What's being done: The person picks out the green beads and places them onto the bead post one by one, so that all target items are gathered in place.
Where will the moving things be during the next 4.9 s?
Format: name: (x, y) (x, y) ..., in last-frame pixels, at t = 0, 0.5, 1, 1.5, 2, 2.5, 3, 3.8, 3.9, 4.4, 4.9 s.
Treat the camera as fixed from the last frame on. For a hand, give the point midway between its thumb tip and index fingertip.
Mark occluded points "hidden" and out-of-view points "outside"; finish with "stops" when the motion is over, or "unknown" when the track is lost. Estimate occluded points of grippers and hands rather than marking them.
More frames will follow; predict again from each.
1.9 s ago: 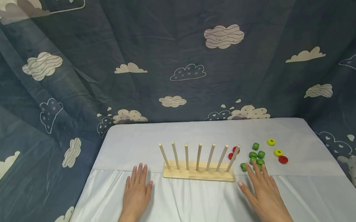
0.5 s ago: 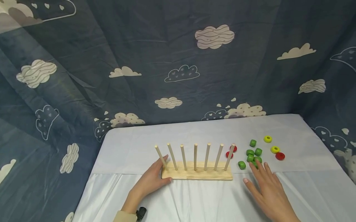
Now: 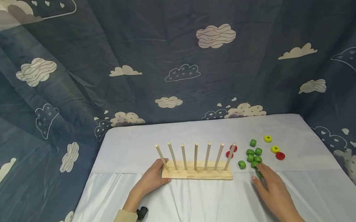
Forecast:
green wooden bead: (260, 175) (260, 174) (261, 175) (260, 176) (261, 178) (259, 165) (257, 150) (247, 134) (245, 133) (233, 128) (221, 126)
right hand: (258, 171) (262, 175) (264, 175) (262, 176) (263, 178) (260, 166) (258, 150) (249, 134) (248, 133) (237, 129) (225, 128)

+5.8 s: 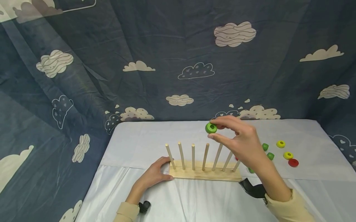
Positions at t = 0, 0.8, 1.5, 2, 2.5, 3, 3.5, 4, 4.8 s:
green wooden bead: (211, 128) (189, 135) (175, 137) (168, 140) (167, 145) (167, 147) (174, 167) stops
right hand: (215, 132) (194, 137) (180, 139) (173, 142) (172, 147) (173, 147) (175, 145) (184, 155) (201, 178)

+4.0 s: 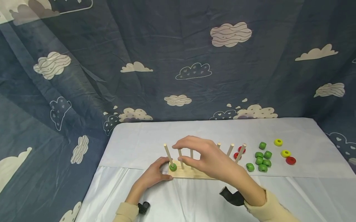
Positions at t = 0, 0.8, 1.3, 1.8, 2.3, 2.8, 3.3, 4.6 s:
green wooden bead: (263, 168) (263, 168) (263, 168) (263, 168) (263, 168) (263, 168) (262, 169) (253, 169)
right hand: (182, 154) (200, 177) (214, 181) (235, 182) (250, 180) (264, 174) (261, 171) (255, 169)

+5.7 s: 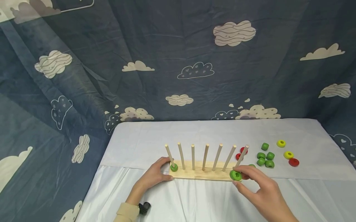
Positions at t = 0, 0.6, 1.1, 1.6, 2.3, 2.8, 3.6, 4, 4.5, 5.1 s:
green wooden bead: (236, 175) (218, 175) (207, 173) (195, 171) (181, 168) (175, 160) (169, 144) (167, 140) (166, 143) (170, 156)
right hand: (237, 177) (220, 177) (209, 174) (198, 172) (185, 167) (179, 160) (173, 146) (172, 141) (171, 145) (172, 146)

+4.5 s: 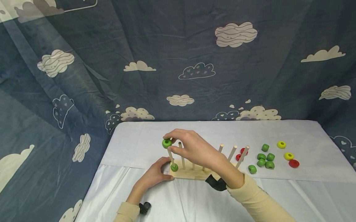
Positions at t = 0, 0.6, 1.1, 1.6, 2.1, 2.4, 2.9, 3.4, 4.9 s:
green wooden bead: (167, 143) (170, 156) (174, 165) stops
right hand: (172, 145) (173, 146) (175, 150) (184, 170) (202, 183) (213, 186) (229, 183) (244, 177) (268, 163)

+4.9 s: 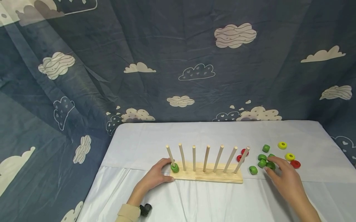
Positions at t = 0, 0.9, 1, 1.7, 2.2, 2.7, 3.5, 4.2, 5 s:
green wooden bead: (270, 166) (270, 169) (270, 169) (270, 170) (264, 163) (263, 158) (263, 144) (250, 136) (228, 137)
right hand: (269, 164) (271, 168) (272, 169) (270, 170) (264, 163) (265, 156) (263, 141) (251, 137) (230, 140)

